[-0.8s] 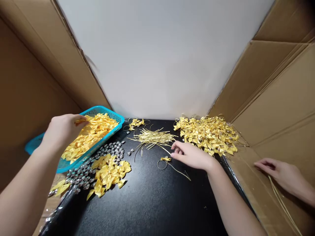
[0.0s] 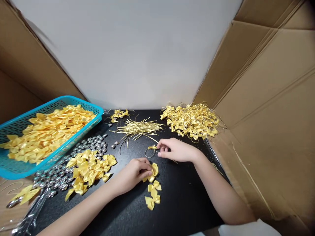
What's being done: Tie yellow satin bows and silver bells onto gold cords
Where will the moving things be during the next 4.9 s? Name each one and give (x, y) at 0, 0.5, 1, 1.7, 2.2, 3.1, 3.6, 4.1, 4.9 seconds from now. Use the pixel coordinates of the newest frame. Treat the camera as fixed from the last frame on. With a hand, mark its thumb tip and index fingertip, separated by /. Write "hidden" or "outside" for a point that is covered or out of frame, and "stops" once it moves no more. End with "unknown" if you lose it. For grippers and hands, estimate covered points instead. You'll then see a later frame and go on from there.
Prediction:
yellow satin bow: (152, 172) (151, 158) (154, 147) (153, 146) (151, 146) (153, 151) (150, 154) (151, 155) (148, 164)
left hand: (153, 173)/(155, 177) (155, 154)/(152, 151) (153, 144)/(149, 143) (153, 145)/(153, 138) (149, 148)/(151, 138) (149, 154)/(146, 156) (151, 156)/(146, 158) (150, 157)/(145, 160) (150, 167)/(140, 168)
right hand: (159, 156)/(157, 153) (155, 160)/(153, 154) (150, 155)/(152, 155) (156, 146)/(144, 141) (154, 149)/(153, 149) (154, 154)/(155, 153) (153, 155)/(154, 157) (152, 156)/(155, 158) (152, 165)/(159, 165)

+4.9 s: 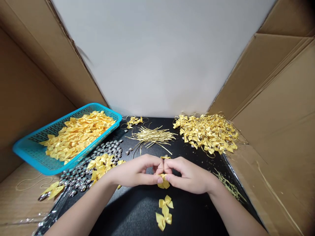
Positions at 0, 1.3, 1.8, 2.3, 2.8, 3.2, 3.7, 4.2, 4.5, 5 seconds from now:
yellow satin bow: (163, 177) (162, 158) (127, 148) (95, 170) hidden hidden hidden hidden hidden hidden
yellow satin bow: (164, 184) (164, 184) (164, 184) (164, 184) (165, 182) (165, 180) (169, 157) (165, 168) (163, 166) (163, 172)
left hand: (165, 180)/(155, 180) (161, 159)/(156, 157) (130, 146)/(132, 146) (96, 169)/(103, 163) (160, 188)/(163, 183) (164, 180)/(166, 178) (168, 157)/(167, 155) (160, 168)/(162, 169) (162, 164)/(160, 167) (163, 171)/(160, 171)
right hand: (167, 178)/(174, 180) (166, 153)/(167, 162) (170, 155)/(167, 156) (169, 172)/(167, 170) (167, 191)/(164, 186) (167, 180)/(165, 182) (174, 153)/(171, 153) (171, 165)/(171, 170) (167, 163)/(166, 168) (166, 168)/(173, 177)

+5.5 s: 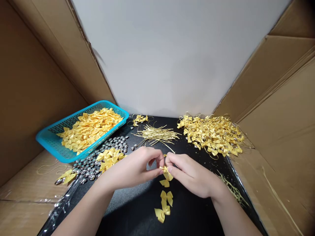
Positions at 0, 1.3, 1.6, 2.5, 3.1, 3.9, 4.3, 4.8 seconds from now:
yellow satin bow: (166, 171) (162, 159) (126, 133) hidden hidden hidden hidden hidden
yellow satin bow: (166, 181) (166, 181) (166, 181) (165, 178) (166, 174) (167, 184) stops
left hand: (163, 171)/(160, 171) (164, 161)/(156, 159) (127, 135)/(125, 134) (152, 155)/(151, 148) (168, 176)/(166, 170) (163, 184)/(162, 187) (164, 185)/(162, 188) (164, 187)/(161, 191)
right hand: (168, 167)/(175, 174) (169, 158)/(171, 160) (168, 156)/(164, 145) (166, 185)/(167, 182) (166, 181)/(168, 178) (171, 180)/(168, 184) (171, 183)/(167, 187) (170, 186)/(168, 190)

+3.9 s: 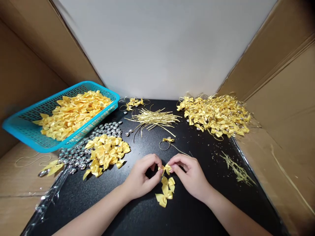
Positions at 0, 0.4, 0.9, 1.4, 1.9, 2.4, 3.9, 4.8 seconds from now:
yellow satin bow: (167, 169) (166, 170) (166, 171) (166, 170) (166, 169) (166, 183) (162, 172) hidden
left hand: (162, 169)/(161, 172) (163, 170)/(161, 173) (164, 171)/(161, 176) (164, 170)/(161, 175) (164, 171)/(161, 175) (167, 181)/(160, 185) (167, 175)/(163, 171) (115, 134)/(114, 132)
right hand: (172, 165)/(168, 169) (171, 168)/(167, 172) (170, 170)/(169, 175) (169, 171)/(168, 173) (169, 169)/(169, 173) (167, 182)/(174, 189) (169, 171)/(171, 175) (169, 181)/(175, 181)

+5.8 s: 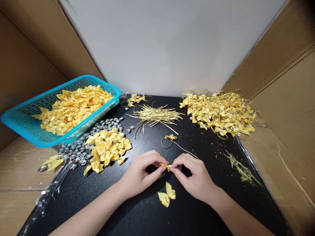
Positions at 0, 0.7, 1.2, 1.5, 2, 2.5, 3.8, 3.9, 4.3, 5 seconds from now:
yellow satin bow: (166, 167) (167, 169) (167, 170) (167, 173) (166, 179) (167, 184) hidden hidden hidden hidden
yellow satin bow: (167, 195) (167, 195) (167, 195) (167, 195) (167, 195) (167, 195) (169, 179) (168, 177) (167, 176) (166, 178)
left hand: (165, 169)/(168, 169) (164, 170)/(164, 173) (164, 170)/(163, 173) (164, 170)/(163, 172) (164, 177)/(161, 180) (167, 186)/(159, 185) (167, 174)/(168, 170) (165, 170)/(165, 169) (165, 172)/(163, 178) (165, 174)/(161, 178)
right hand: (173, 167)/(174, 172) (172, 169)/(171, 170) (171, 169)/(170, 171) (172, 170)/(170, 174) (170, 175)/(172, 181) (169, 181)/(177, 186) (167, 180)/(170, 173) (168, 182)/(172, 171) (171, 174)/(173, 179) (169, 174)/(172, 177)

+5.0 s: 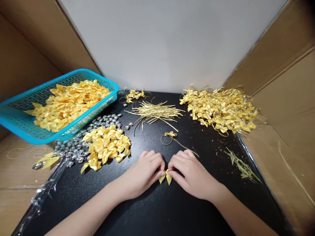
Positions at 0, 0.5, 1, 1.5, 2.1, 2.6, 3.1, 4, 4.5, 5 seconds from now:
yellow satin bow: (166, 176) (166, 182) (167, 180) (165, 177) hidden hidden hidden hidden hidden hidden
yellow satin bow: hidden hidden hidden hidden (62, 108) (124, 123) (173, 159) (170, 156) (168, 162) (167, 162)
left hand: (165, 171)/(161, 176) (166, 176)/(161, 182) (169, 182)/(158, 183) (167, 178)/(154, 178) (76, 112)/(72, 109) (119, 124)/(118, 127) (174, 163)/(170, 157) (168, 161)/(168, 155) (166, 163)/(168, 164) (165, 164)/(167, 166)
right hand: (169, 172)/(171, 175) (169, 174)/(174, 182) (172, 175)/(177, 182) (173, 171)/(172, 178) (168, 168)/(166, 163) (168, 167)/(167, 158) (177, 152)/(172, 158) (175, 155)/(173, 159) (174, 163)/(173, 165) (173, 164)/(174, 165)

